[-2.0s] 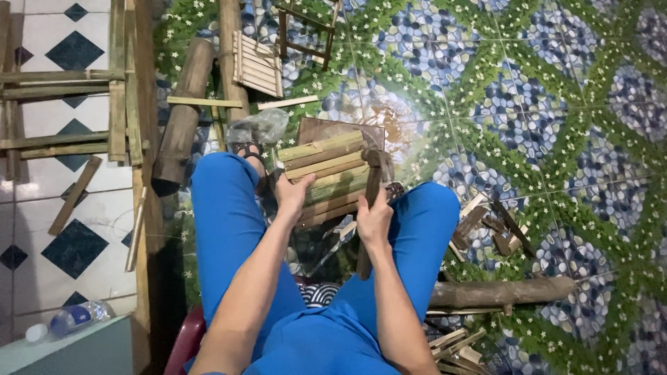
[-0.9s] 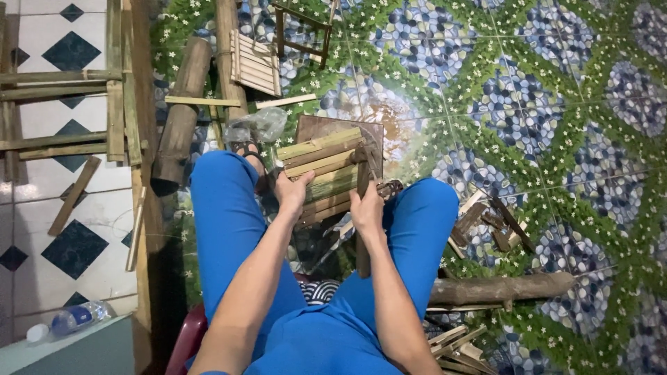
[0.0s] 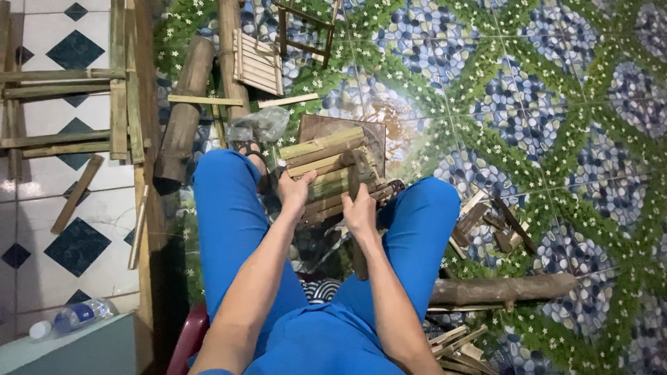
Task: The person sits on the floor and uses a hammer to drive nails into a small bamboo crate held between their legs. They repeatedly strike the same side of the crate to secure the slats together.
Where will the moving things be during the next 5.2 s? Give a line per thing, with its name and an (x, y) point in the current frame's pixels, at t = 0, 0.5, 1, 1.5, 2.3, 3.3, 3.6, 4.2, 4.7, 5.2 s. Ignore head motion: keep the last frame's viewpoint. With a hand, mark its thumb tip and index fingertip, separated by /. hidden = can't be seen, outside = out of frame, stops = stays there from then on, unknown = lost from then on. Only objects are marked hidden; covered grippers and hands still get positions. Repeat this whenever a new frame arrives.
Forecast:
claw hammer with wooden handle: (356, 206) (368, 199) (368, 213) (366, 216) (360, 207) (367, 204) (362, 208) (370, 205) (378, 210) (378, 209)
right hand: (346, 195)/(352, 192) (361, 184)/(371, 175) (359, 197)/(360, 202) (357, 200)/(358, 204) (348, 193)/(354, 189) (359, 192)/(366, 188) (350, 196)/(356, 194) (363, 193)/(377, 183) (371, 192)/(376, 191) (371, 196)/(377, 194)

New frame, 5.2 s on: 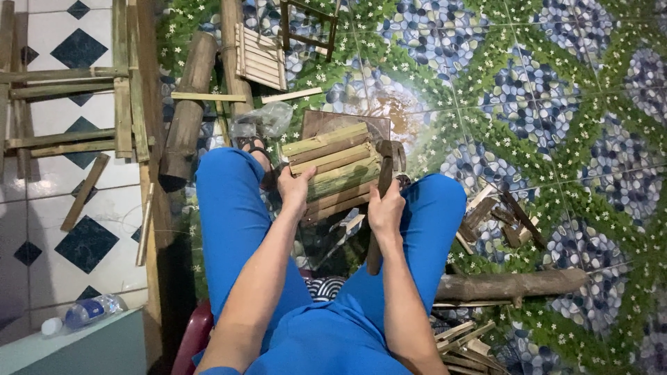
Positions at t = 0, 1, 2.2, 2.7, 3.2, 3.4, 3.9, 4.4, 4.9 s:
claw hammer with wooden handle: (381, 201) (383, 201) (387, 204) (380, 184) (381, 181) (378, 171) (377, 172) (377, 179) (328, 197)
left hand: (316, 165)/(296, 165) (314, 168)/(296, 167) (315, 167)/(293, 166) (311, 168)/(291, 167) (314, 169)/(290, 168) (316, 168)/(291, 167) (315, 168)/(291, 168) (304, 161)/(287, 167) (286, 159)/(289, 161)
right hand: (374, 188)/(380, 186) (377, 190)/(380, 188) (383, 189)/(384, 192) (375, 171)/(380, 163) (376, 171)/(380, 165) (369, 159)/(374, 155) (367, 162)/(373, 159) (371, 164)/(372, 166) (315, 193)/(321, 188)

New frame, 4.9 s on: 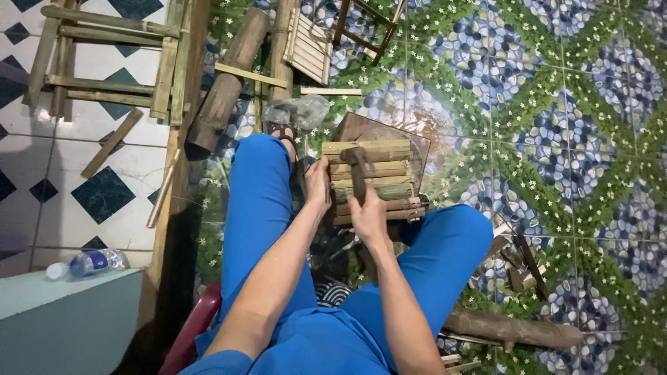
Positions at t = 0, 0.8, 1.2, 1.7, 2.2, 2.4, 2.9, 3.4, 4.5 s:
claw hammer with wooden handle: (363, 203) (398, 217) (406, 220) (417, 235) (414, 239) (413, 243) (410, 247) (411, 243) (416, 255)
left hand: (328, 155)/(328, 157) (356, 171)/(327, 157) (354, 174)/(327, 159) (353, 176)/(325, 163) (353, 188)/(332, 170) stops
right hand: (352, 196)/(358, 192) (390, 206)/(394, 201) (397, 204)/(402, 206) (413, 219)/(411, 224) (409, 222)/(408, 228) (411, 229)/(410, 231) (410, 231)/(409, 233) (411, 229)/(412, 230) (417, 239)/(418, 240)

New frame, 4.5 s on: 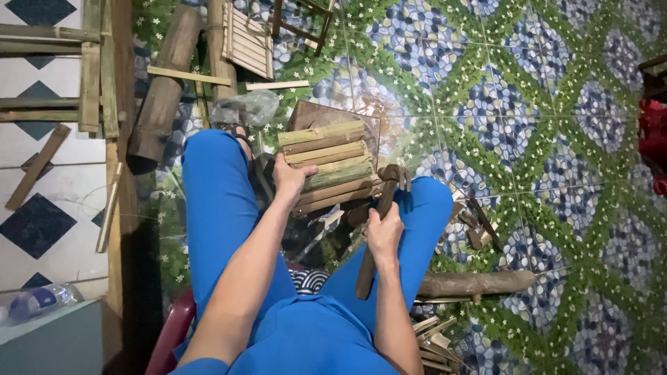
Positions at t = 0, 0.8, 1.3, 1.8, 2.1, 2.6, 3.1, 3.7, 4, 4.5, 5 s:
claw hammer with wooden handle: (379, 224) (375, 216) (375, 201) (362, 209) (362, 208) (361, 207) (361, 207) (361, 208) (360, 208) (354, 207) (339, 203)
left hand: (313, 171)/(290, 158) (312, 170)/(291, 158) (312, 168)/(290, 156) (311, 162)/(289, 154) (304, 159)/(290, 159) (292, 160)/(291, 165) (293, 160)/(293, 167) (293, 160)/(292, 167) (293, 156)/(292, 161) (307, 166)/(295, 161) (300, 164)/(296, 163)
right hand: (378, 209)/(379, 210) (371, 204)/(372, 204) (372, 190)/(372, 191) (353, 195)/(354, 198) (354, 194)/(355, 197) (353, 192)/(355, 195) (354, 192)/(355, 195) (354, 192)/(355, 195) (353, 193)/(355, 196) (347, 193)/(348, 196) (331, 191)/(337, 182)

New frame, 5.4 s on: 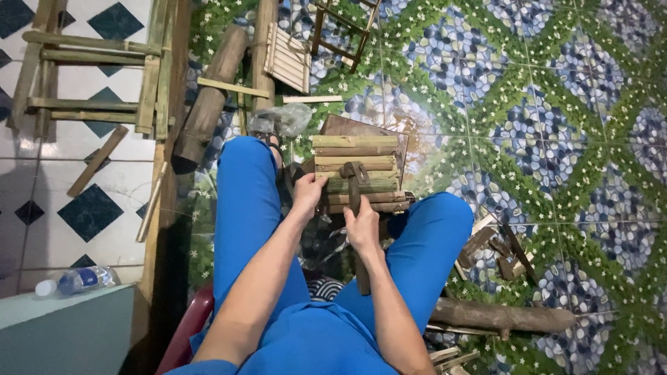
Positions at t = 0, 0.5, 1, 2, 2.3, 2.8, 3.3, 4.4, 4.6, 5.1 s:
claw hammer with wooden handle: (357, 221) (345, 220) (344, 222) (341, 234) (345, 238) (352, 248) (346, 251) (394, 199) (389, 198) (385, 197)
left hand: (329, 178)/(326, 177) (319, 184)/(315, 182) (318, 180)/(321, 177) (305, 167)/(313, 179) (308, 167)/(315, 179) (308, 165)/(316, 179) (302, 163)/(315, 177) (338, 145)/(328, 151) (332, 140)/(331, 146) (332, 146)/(330, 153)
right hand: (347, 209)/(354, 200) (332, 209)/(339, 197) (332, 210)/(342, 194) (327, 227)/(336, 213) (330, 227)/(336, 216) (339, 240)/(343, 228) (328, 241)/(335, 231) (383, 188)/(386, 183) (382, 184)/(382, 182) (372, 190)/(376, 179)

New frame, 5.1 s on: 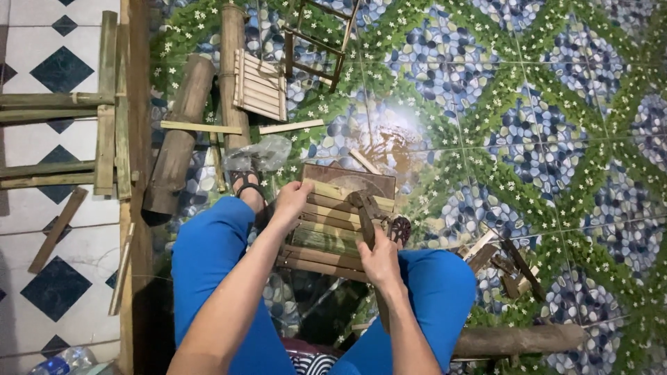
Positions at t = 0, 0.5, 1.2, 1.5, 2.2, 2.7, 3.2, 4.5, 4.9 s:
claw hammer with wooden handle: (373, 250) (375, 254) (373, 255) (374, 255) (377, 255) (395, 251) (391, 247) (396, 256) (392, 260)
left hand: (312, 188)/(311, 193) (315, 190)/(310, 196) (313, 195)/(309, 198) (313, 195)/(309, 200) (317, 200)/(308, 202) (302, 187)/(294, 188) stops
right hand: (358, 244)/(363, 228) (360, 246)/(365, 231) (360, 248)/(367, 233) (360, 247)/(366, 232) (363, 242)/(365, 237) (387, 237)/(386, 234) (385, 235)/(390, 225) (390, 244)/(390, 238) (386, 245)/(388, 237)

